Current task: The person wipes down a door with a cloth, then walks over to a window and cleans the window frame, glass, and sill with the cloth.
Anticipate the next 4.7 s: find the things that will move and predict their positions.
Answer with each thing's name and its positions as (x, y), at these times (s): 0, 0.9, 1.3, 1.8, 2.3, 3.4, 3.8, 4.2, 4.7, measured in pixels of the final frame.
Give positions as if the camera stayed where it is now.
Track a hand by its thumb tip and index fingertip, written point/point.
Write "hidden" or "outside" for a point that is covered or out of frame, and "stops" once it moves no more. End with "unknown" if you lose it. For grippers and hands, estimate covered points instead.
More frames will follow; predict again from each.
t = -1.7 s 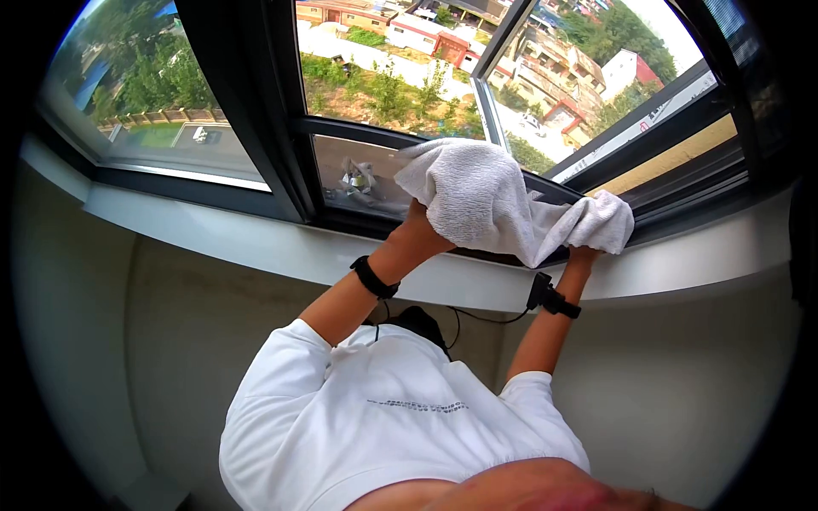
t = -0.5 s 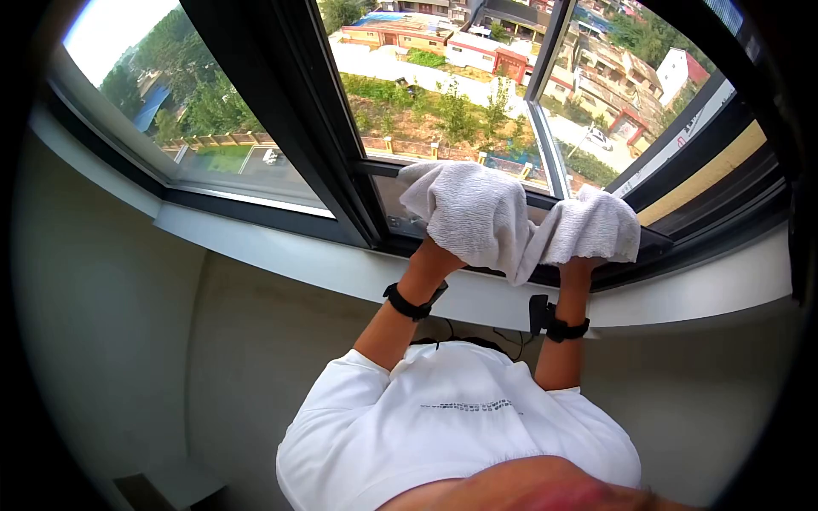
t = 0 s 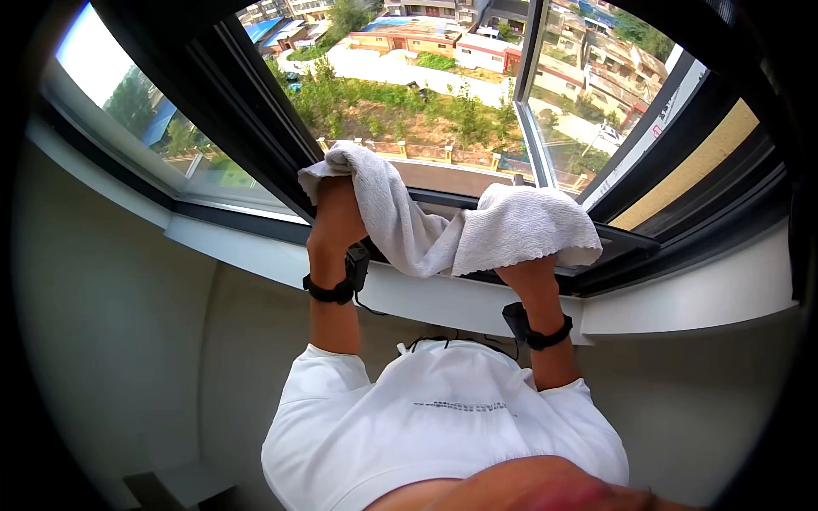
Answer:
light gray cleaning cloth: (450, 227) (514, 215) (488, 228) (505, 248) (510, 233) (404, 213) (439, 222) (526, 248) (522, 235)
left hand: (391, 199)/(384, 173) (477, 218)/(485, 198) (441, 244)/(445, 201) (425, 282)/(430, 248) (402, 224)/(431, 205) (386, 234)/(368, 209) (416, 220)/(432, 218) (484, 262)/(498, 261) (377, 214)/(389, 208)
right hand: (478, 236)/(492, 203) (539, 234)/(542, 208) (537, 234)/(539, 204) (545, 249)/(543, 211) (561, 280)/(547, 209) (400, 230)/(387, 206) (421, 220)/(425, 200) (577, 240)/(585, 227) (537, 224)/(550, 217)

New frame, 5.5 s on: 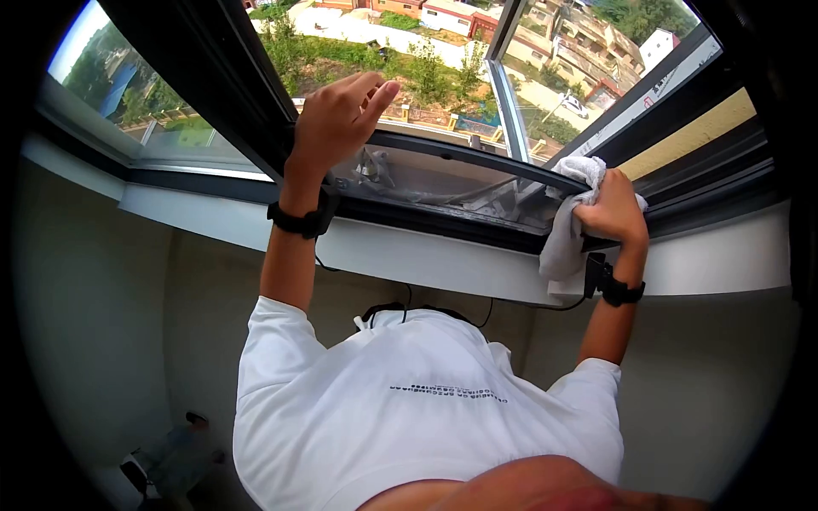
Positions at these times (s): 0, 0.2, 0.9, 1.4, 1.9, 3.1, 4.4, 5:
light gray cleaning cloth: (573, 204) (559, 211) (530, 173) (475, 173) (508, 195) (394, 81) (408, 152) (378, 172)
left hand: (393, 82)/(375, 96) (427, 168)/(418, 174) (562, 290)/(547, 249) (539, 286)/(538, 259) (473, 269)/(477, 236) (404, 141)/(387, 117) (404, 226)/(383, 212) (431, 245)/(419, 222)
right hand: (586, 203)/(589, 186) (573, 189)/(557, 151) (544, 133)/(550, 96) (488, 189)/(497, 163) (515, 188)/(519, 167) (397, 76)/(369, 58) (424, 130)/(408, 127) (413, 194)/(376, 165)

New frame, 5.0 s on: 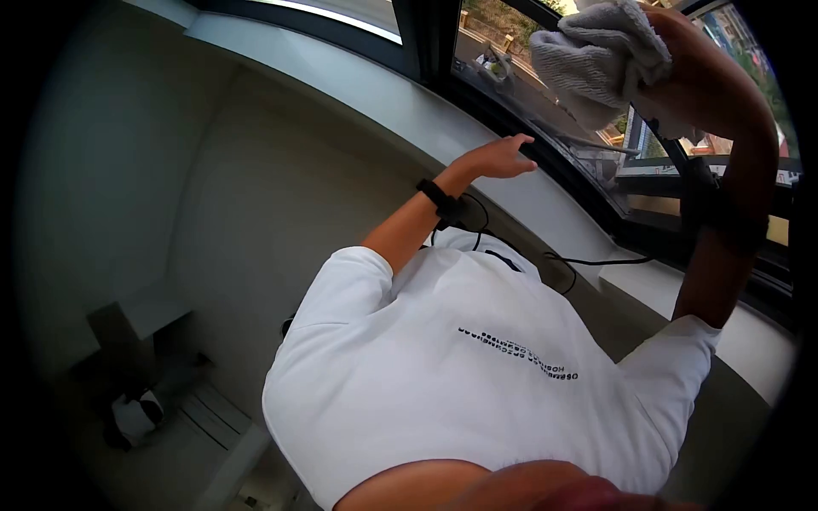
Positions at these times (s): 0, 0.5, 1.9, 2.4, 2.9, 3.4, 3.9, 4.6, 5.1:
light gray cleaning cloth: (598, 61) (533, 183) (471, 124) (358, 71) (334, 64) (365, 62) (332, 39) (361, 45) (379, 56)
left hand: (533, 170)/(526, 142) (525, 204)/(537, 142) (472, 162)/(464, 120) (363, 103)/(348, 74) (315, 91)/(314, 69) (342, 95)/(358, 64) (313, 64)/(322, 36) (343, 65)/(361, 46) (364, 85)/(383, 61)
right hand: (627, 107)/(596, 53) (540, 200)/(536, 177) (493, 151)/(477, 128) (364, 87)/(371, 72) (342, 72)/(362, 66) (388, 72)/(389, 67) (339, 44)/(350, 30) (360, 69)/(374, 52) (364, 77)/(385, 57)

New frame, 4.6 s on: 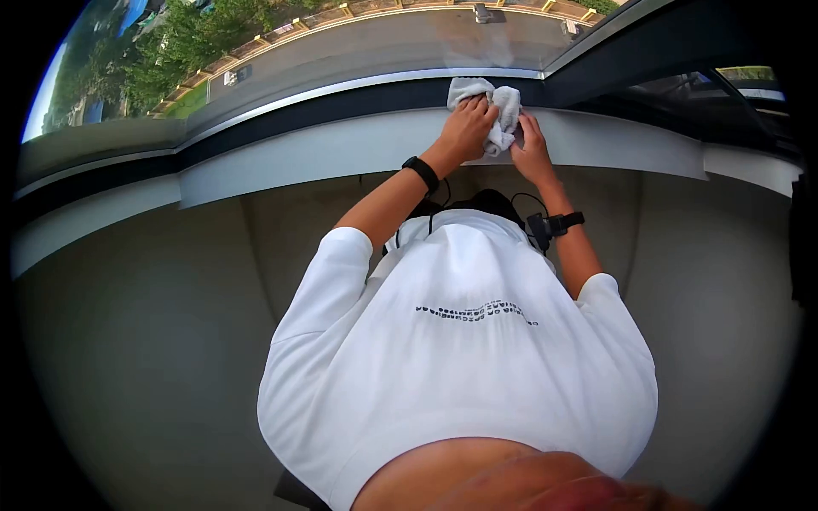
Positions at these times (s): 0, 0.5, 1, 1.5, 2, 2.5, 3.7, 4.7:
light gray cleaning cloth: (489, 111) (519, 115) (490, 112) (517, 110) (431, 112) (362, 123) (517, 106) (225, 152)
left hand: (481, 140)/(492, 113) (518, 150)/(524, 118) (498, 130)/(503, 111) (518, 134)/(525, 109) (423, 125)/(422, 95) (359, 137)/(350, 113) (511, 136)/(518, 95) (226, 155)/(213, 141)
right hand: (510, 138)/(514, 114) (529, 146)/(533, 116) (506, 159)/(512, 121) (524, 155)/(537, 115) (455, 161)/(458, 109) (391, 149)/(385, 125) (519, 151)/(531, 109) (246, 176)/(224, 145)

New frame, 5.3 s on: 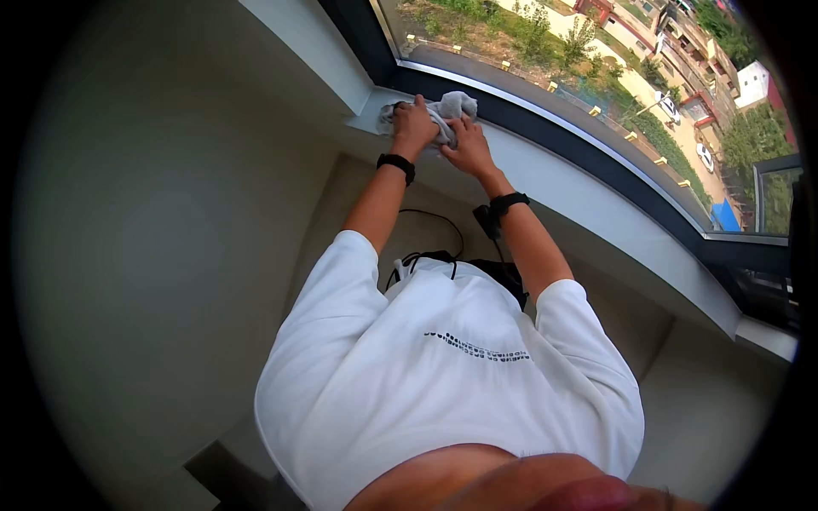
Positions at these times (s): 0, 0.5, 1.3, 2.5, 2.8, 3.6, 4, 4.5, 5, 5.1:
light gray cleaning cloth: (432, 119) (538, 167) (538, 151) (505, 124) (514, 117) (527, 95) (520, 108) (567, 4) hidden hidden
left hand: (435, 123)/(416, 103) (535, 181)/(538, 154) (542, 158)/(535, 125) (506, 124)/(510, 117) (516, 111)/(523, 108) (524, 90)/(528, 78) (515, 102)/(514, 92) (562, 19)/outside unknown
right hand: (442, 149)/(447, 121) (534, 196)/(554, 180) (539, 189)/(558, 167) (503, 130)/(514, 109) (514, 121)/(521, 96) (529, 102)/(541, 71) (521, 117)/(527, 92) (555, 52)/outside unknown

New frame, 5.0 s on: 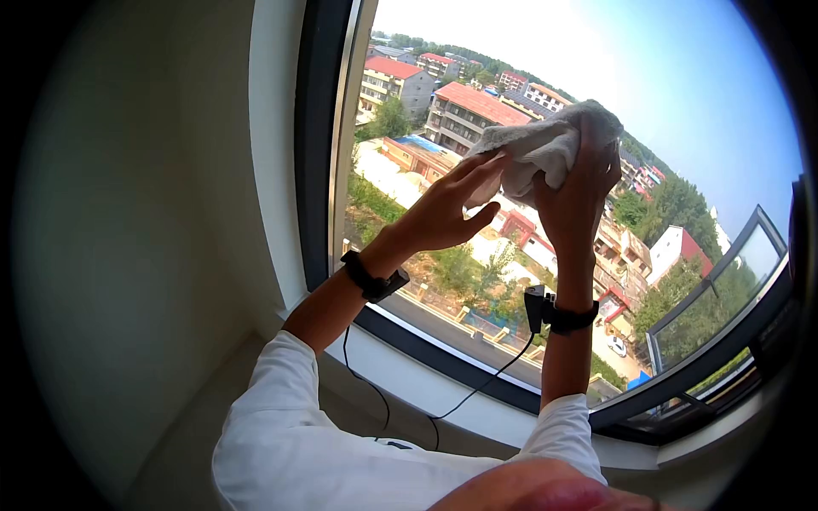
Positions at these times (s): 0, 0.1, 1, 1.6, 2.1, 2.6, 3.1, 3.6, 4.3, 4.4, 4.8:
light gray cleaning cloth: (547, 147) (579, 121) (660, 319) (624, 318) (462, 287) (610, 382) (446, 320) (476, 355) (446, 364) (420, 357) (539, 363)
left hand: (498, 208)/(511, 158) (469, 202)/(484, 186) (359, 139)/(354, 123) (367, 138)/(354, 118) (374, 145)/(353, 118) (369, 142)/(352, 120) (362, 145)/(348, 122) (350, 135)/(333, 120) (356, 141)/(343, 122) (364, 141)/(348, 123) (364, 144)/(347, 122)
right hand: (540, 167)/(585, 117) (585, 136)/(637, 97) (678, 310)/(702, 293) (620, 319)/(645, 304) (452, 300)/(453, 298) (608, 379)/(631, 371) (432, 327)/(432, 313) (481, 364)/(481, 354) (440, 382)/(456, 358) (420, 376)/(424, 352) (540, 371)/(556, 360)

